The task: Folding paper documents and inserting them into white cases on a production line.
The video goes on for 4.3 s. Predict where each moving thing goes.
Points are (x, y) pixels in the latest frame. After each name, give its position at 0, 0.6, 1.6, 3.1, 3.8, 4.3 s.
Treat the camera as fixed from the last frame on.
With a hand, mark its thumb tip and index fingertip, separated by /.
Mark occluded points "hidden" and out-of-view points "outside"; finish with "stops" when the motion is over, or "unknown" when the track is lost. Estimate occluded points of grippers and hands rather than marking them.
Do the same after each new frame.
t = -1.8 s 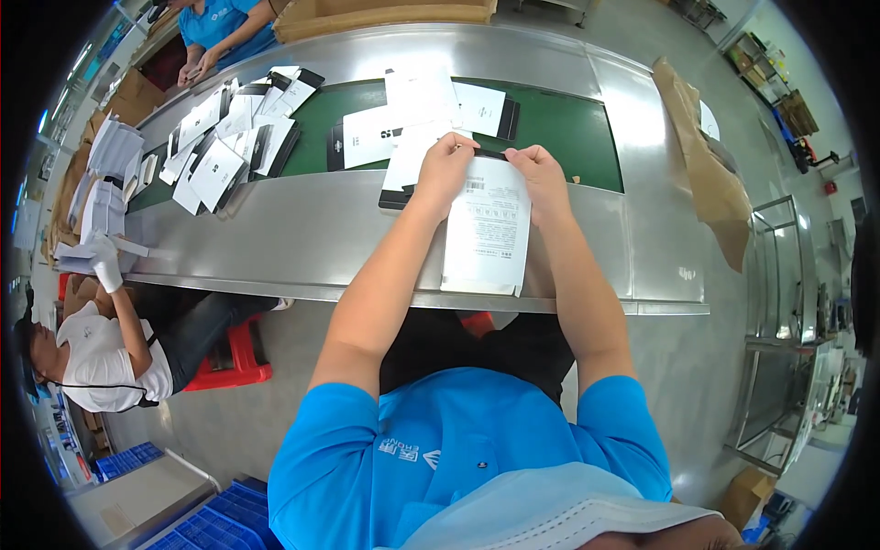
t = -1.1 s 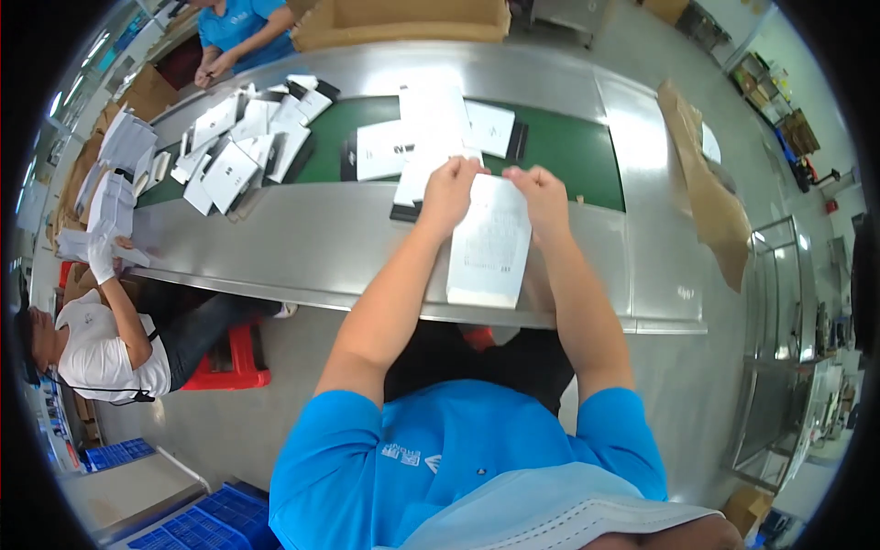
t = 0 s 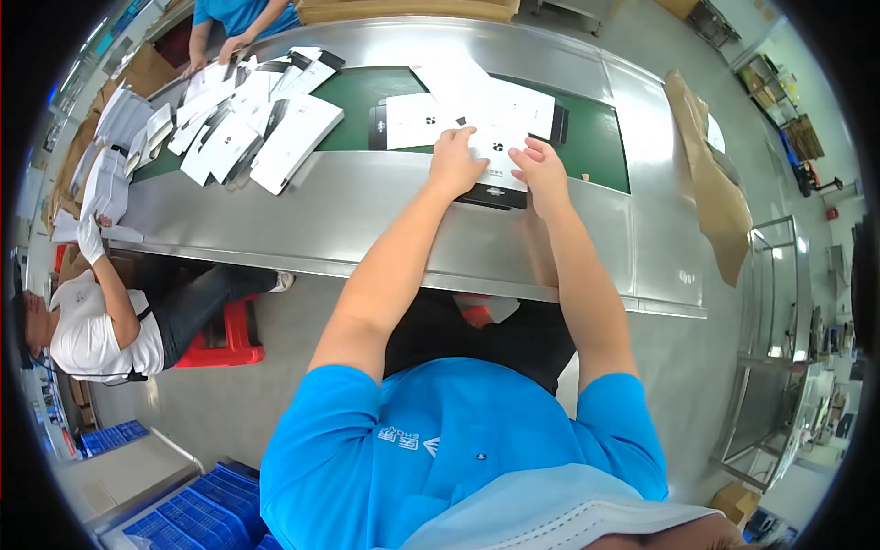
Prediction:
white carton with black flaps: (498, 155) (550, 157) (530, 152) (517, 211) (516, 162) (497, 193)
white carton with black flaps: (465, 176) (510, 182) (321, 182) stops
left hand: (485, 162)/(471, 129) (502, 187)/(502, 154) (497, 139)/(502, 130) (529, 193)/(511, 175) (505, 138)/(482, 108) (477, 127)/(475, 141)
right hand: (513, 148)/(526, 138) (526, 175)/(551, 148) (558, 139)/(558, 124) (535, 166)/(535, 166) (549, 140)/(562, 124) (527, 146)/(522, 142)

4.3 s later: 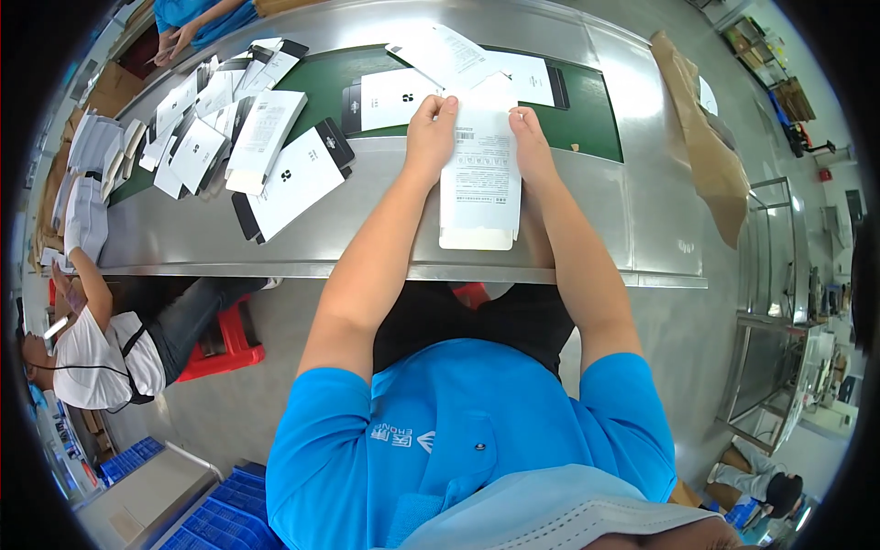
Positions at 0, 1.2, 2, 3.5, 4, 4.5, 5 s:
white carton with black flaps: (480, 172) (482, 188) (306, 151) stops
white carton with black flaps: (293, 180) (293, 180) (294, 186) (490, 139) (483, 121) (529, 105) (504, 132)
left hand: (453, 102)/(452, 116) (464, 106)/(467, 120) (325, 193)/(290, 153) (455, 104)/(454, 90) (442, 98)/(439, 83) (439, 93)/(430, 87) (487, 127)/(473, 118)
right hand: (508, 117)/(503, 113) (513, 111)/(500, 118) (508, 120)/(514, 105) (530, 114)/(519, 100) (535, 122)/(544, 87) (567, 110)/(563, 100) (545, 105)/(540, 97)

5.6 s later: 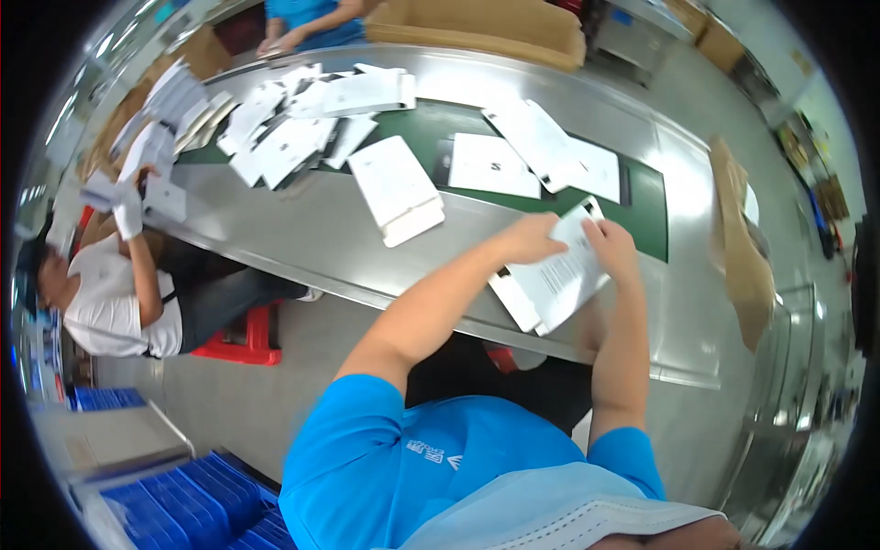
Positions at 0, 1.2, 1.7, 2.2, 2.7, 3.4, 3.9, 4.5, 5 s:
white carton with black flaps: (553, 271) (538, 260) (545, 266) (541, 266) (541, 268) hidden hidden hidden hidden
white carton with black flaps: (492, 166) (492, 166) (492, 166) (492, 166) (492, 166) (492, 166) (496, 169) (500, 179) (503, 181)
left hand: (562, 248)/(551, 230) (538, 191)/(532, 200) (542, 197)/(540, 199) (534, 193)/(535, 200) (548, 196)/(536, 202) (442, 183)/(424, 157) (488, 191)/(490, 150) (481, 195)/(508, 173) (478, 193)/(511, 176)
right hand: (582, 224)/(591, 232) (576, 208)/(570, 203) (577, 210)/(575, 206) (574, 208)/(564, 201) (583, 202)/(570, 206) (567, 209)/(573, 203) stops

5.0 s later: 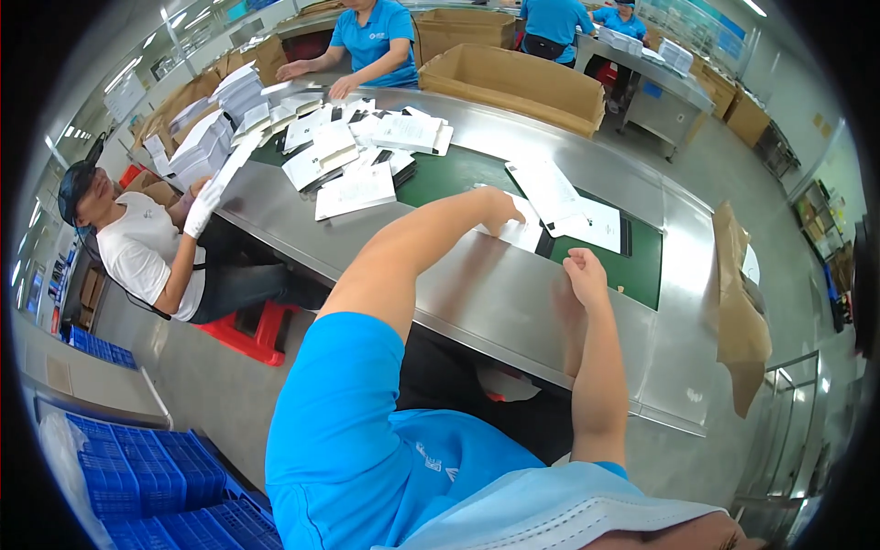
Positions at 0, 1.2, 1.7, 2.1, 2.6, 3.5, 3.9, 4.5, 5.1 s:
white carton with black flaps: (517, 224) (511, 221) (508, 222) (485, 191) (557, 244) (550, 285) (546, 310) (558, 272) (547, 291)
left hand: (495, 233)/(526, 223) (488, 232)/(515, 215) (513, 219)/(512, 187) (488, 161)/(496, 153) (552, 238)/(560, 212) (554, 263)/(550, 256) (571, 294)/(556, 271) (552, 232)/(550, 217) (548, 236)/(547, 240)
right hand: (568, 260)/(573, 252) (561, 262)/(567, 254) (571, 257)/(572, 258) (558, 255)/(557, 254) (585, 239)/(590, 235) (580, 265)/(595, 255) (569, 265)/(579, 257) (597, 252)/(608, 238) (586, 253)/(582, 255)

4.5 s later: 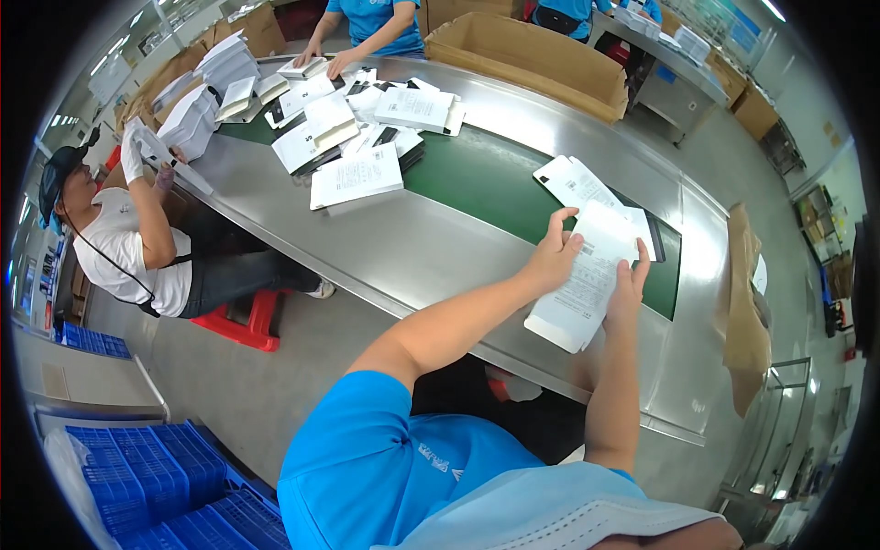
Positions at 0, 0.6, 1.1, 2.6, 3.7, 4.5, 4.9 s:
white carton with black flaps: (584, 279) (565, 294) (564, 309) (436, 123) stops
white carton with black flaps: (575, 186) (575, 186) (575, 186) (591, 197) (559, 295) (542, 319) (553, 320)
left hand: (580, 236)/(578, 216) (573, 236)/(571, 239) (576, 243)/(575, 242) (572, 193)/(541, 170) (564, 210)/(555, 190) (576, 262)/(577, 260) (574, 297)/(567, 279)
right hand: (625, 260)/(635, 244) (610, 257)/(606, 258) (605, 262)/(603, 252) (590, 250)/(600, 242) (606, 247)/(596, 236) (581, 264)/(595, 277) (602, 265)/(597, 264)

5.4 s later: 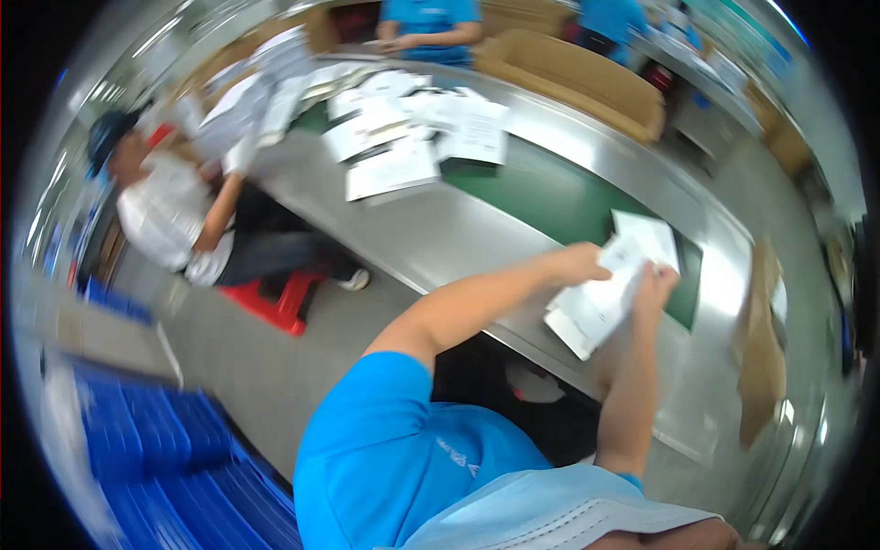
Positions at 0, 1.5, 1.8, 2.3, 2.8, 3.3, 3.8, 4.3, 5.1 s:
white carton with black flaps: (600, 296) (636, 278) (638, 279) (571, 159) stops
white carton with black flaps: (649, 238) (649, 238) (649, 238) (649, 238) (649, 245) (655, 243) (634, 250) (609, 268) (632, 291)
left hand: (610, 273)/(609, 269) (596, 242)/(593, 250) (598, 240)/(590, 253) (566, 200)/(559, 191) (618, 262)/(625, 218) (628, 224)/(632, 202) (598, 215)/(600, 212) (593, 245)/(599, 246) (607, 260)/(605, 262)
right hand: (649, 263)/(661, 265) (628, 266)/(619, 261) (627, 258)/(614, 261) (645, 262)/(640, 262) (626, 261)/(633, 260) (633, 271)/(642, 250) (648, 259)/(650, 248) (646, 277)/(649, 252) (638, 268)/(624, 262)

